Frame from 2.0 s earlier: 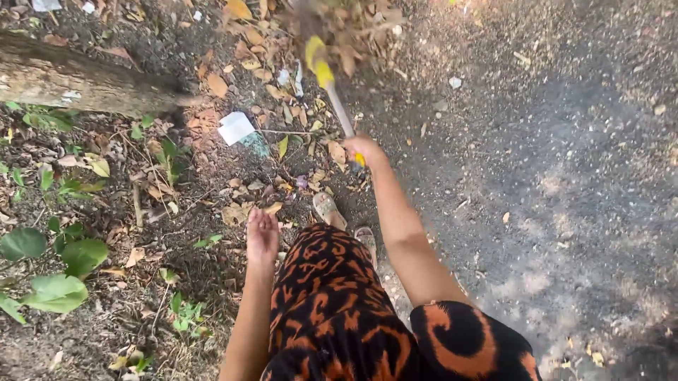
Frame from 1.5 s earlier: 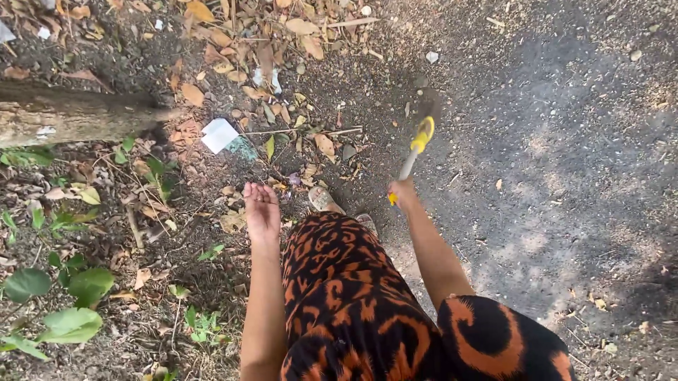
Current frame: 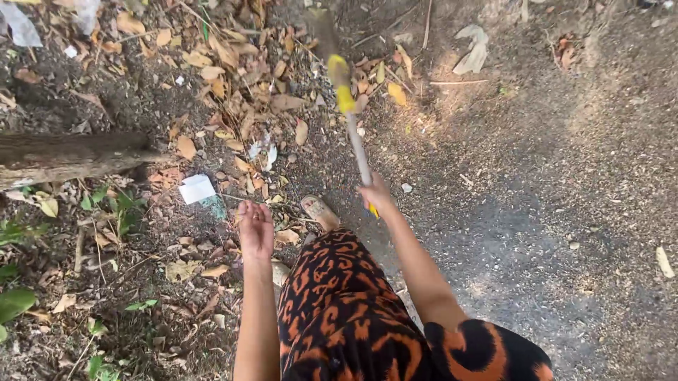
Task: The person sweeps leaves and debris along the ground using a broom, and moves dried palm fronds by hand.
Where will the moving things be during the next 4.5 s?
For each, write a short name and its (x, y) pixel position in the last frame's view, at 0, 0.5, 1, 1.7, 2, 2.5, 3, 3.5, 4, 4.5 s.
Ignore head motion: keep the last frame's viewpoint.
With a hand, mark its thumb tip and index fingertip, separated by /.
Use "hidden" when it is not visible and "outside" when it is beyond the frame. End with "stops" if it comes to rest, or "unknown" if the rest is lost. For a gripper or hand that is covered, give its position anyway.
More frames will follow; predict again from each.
stick broom with yellow and grey handle: (347, 108) (300, 91) (378, 142) (364, 111) (355, 131) (292, 139) (304, 165) (293, 147) (340, 311) (322, 218)
heap of dry leaves and litter: (244, 79) (231, 75) (240, 89) (240, 89) (240, 89) (226, 112) (238, 110) (248, 123) (256, 153) (257, 151)
left hand: (249, 205)/(245, 203) (242, 223)/(236, 219) (224, 234)/(218, 228) (242, 219)/(237, 213) (234, 223)/(228, 215) (222, 252)/(216, 244) (231, 296)/(225, 289) (273, 331)/(266, 325) outside outside
right hand: (356, 188)/(362, 172) (319, 146)/(325, 144) (355, 189)/(360, 184) (368, 162)/(375, 158) (380, 199)/(385, 182) (320, 191)/(321, 182) (313, 183)/(317, 182) (334, 182)/(339, 181) (373, 288)/(375, 284) (361, 221)/(362, 218)

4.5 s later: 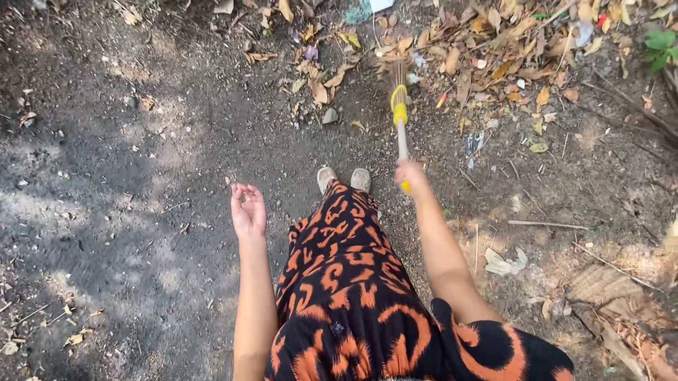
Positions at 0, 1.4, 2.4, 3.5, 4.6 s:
stick broom with yellow and grey handle: (400, 119) (400, 136) (390, 65) (247, 28) (204, 4)
heap of dry leaves and litter: (493, 48) (510, 33) stops
left hand: (236, 189)/(232, 185) (263, 148)/(257, 142) (183, 177)/(181, 174) (147, 60)/(145, 60) outside
right hand: (396, 159)/(399, 161) (409, 162)/(402, 168) (363, 125)/(374, 119) (266, 92)/(267, 88) (228, 44)/(229, 49)

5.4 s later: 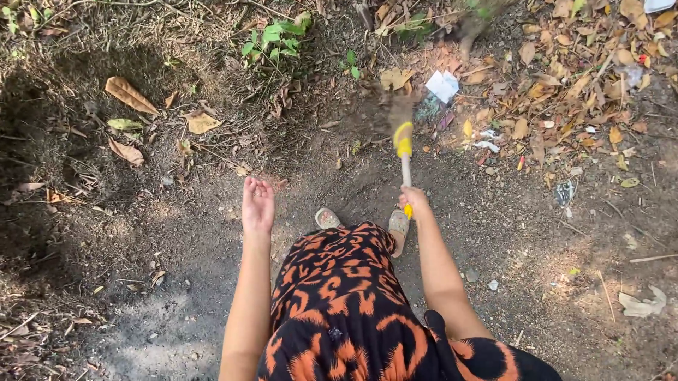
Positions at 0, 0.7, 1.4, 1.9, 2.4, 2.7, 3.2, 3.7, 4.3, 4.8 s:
stick broom with yellow and grey handle: (405, 152) (453, 127) (512, 100) (467, 76) (478, 95) (507, 131) (421, 163) (566, 133) (564, 160) (635, 99)
white square of paper: (442, 86) (442, 86) (467, 92) (589, 130) stops
heap of dry leaves and litter: (561, 95) (563, 81) (585, 79) (577, 83) (577, 83) (577, 83) (577, 83) (595, 88) (665, 71) outside
crumpled white scrap: (487, 141) (487, 141) (487, 141) (487, 141) (487, 141) (487, 141) (487, 141) (487, 141) (487, 141) (593, 63)
small purple wrapper: (445, 121) (445, 121) (445, 121) (445, 121) (445, 121) (445, 121) (445, 121) (516, 90) (563, 17) (563, 17)
left hand: (252, 180)/(250, 175) (300, 168)/(293, 165) (395, 130)/(383, 128) (401, 137)/(391, 135) (377, 163)/(366, 161) (361, 164)/(353, 159) (369, 145)/(366, 143) (385, 161)/(382, 161) (560, 103)/(547, 98) (567, 59)/(561, 60)
right hand: (398, 185)/(398, 190) (454, 157)/(453, 162) (511, 129)/(507, 136) (486, 112)/(480, 116) (472, 140)/(472, 142) (486, 164)/(486, 169) (444, 198)/(441, 201) (546, 166)/(546, 170) (579, 177)/(574, 182) (599, 153)/(603, 153)

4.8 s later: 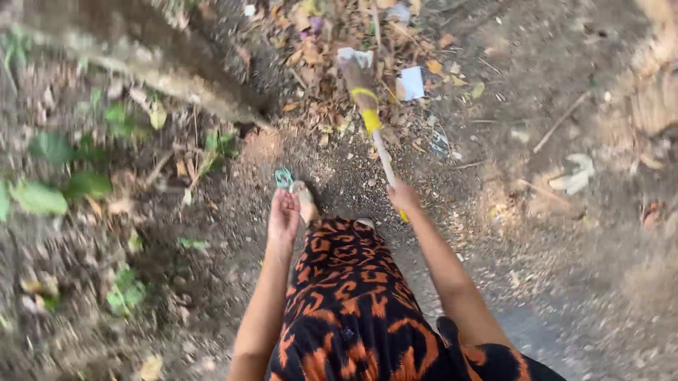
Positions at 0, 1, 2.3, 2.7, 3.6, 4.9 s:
stick broom with yellow and grey handle: (373, 126) (334, 48) (409, 241) (406, 229) outside (462, 70)
heap of dry leaves and litter: (355, 64) (332, 8) (334, 41) (334, 41) outside outside
crumpled white scrap: (355, 57) (342, 4) outside stops
left hand: (279, 191)/(279, 188) (241, 106)/(240, 101) (328, 193)/(331, 183) (323, 145)/(328, 138) (312, 44)/(310, 44) (323, 2)/(318, 4)
right hand: (388, 188)/(393, 179) (313, 83)/(318, 87) (374, 283)/(375, 282) (383, 239)/(384, 247) (392, 56)/(388, 60) (413, 99)/(415, 103)

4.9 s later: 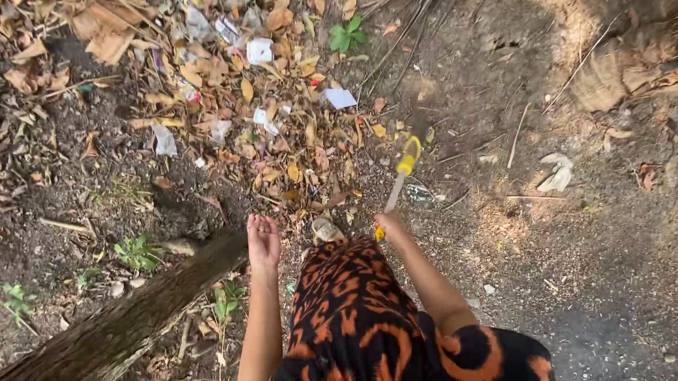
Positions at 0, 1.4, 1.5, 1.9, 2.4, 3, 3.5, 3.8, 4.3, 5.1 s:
stick broom with yellow and grey handle: (404, 170) (311, 113) (338, 128) (297, 148) (246, 44) (299, 179) (332, 175) (266, 49) (349, 172) (319, 139)
heap of dry leaves and litter: (281, 132) (256, 105) (251, 108) (228, 107) (216, 108) (267, 128) (266, 133) (253, 98) (265, 78) (265, 78)
left hand: (255, 217)/(252, 213) (249, 192)/(244, 191) (253, 196)/(249, 196) (243, 250)/(241, 247) (251, 264)/(248, 264) (332, 298)/(334, 298) (378, 292)/(375, 296) (378, 245)/(374, 249) (369, 233)/(365, 238) (373, 222)/(368, 228)
right hand: (373, 214)/(377, 216) (343, 171)/(345, 171) (354, 190)/(357, 189) (298, 165)/(300, 161) (276, 85)/(279, 93) (361, 182)/(364, 182) (349, 149)/(349, 157) (309, 75)/(312, 73) (389, 148)/(394, 135) (376, 129)/(375, 120)

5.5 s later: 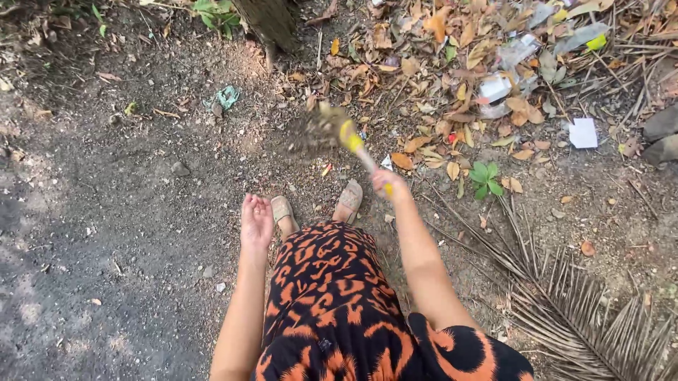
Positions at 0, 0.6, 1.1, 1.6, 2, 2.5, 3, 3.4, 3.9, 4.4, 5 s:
stick broom with yellow and grey handle: (356, 146) (305, 123) (378, 90) (309, 79) (402, 44) (347, 1) outside outside outside outside outside
heap of dry leaves and litter: (440, 79) (443, 59) (436, 34) (455, 21) (466, 7) (488, 33) (488, 33) outside outside outside outside
left hand: (253, 198)/(248, 192) (230, 163)/(227, 160) (175, 105)/(173, 100) (207, 86)/(206, 81) (214, 72)/(211, 69) outside outside outside outside outside outside
right hand: (371, 172)/(367, 174) (320, 166)/(327, 169) (385, 116)/(379, 120) (322, 121)/(330, 126) (383, 85)/(381, 90) (371, 36)/(365, 40) (384, 28)/(386, 28) outside outside outside (449, 14)/(445, 18)

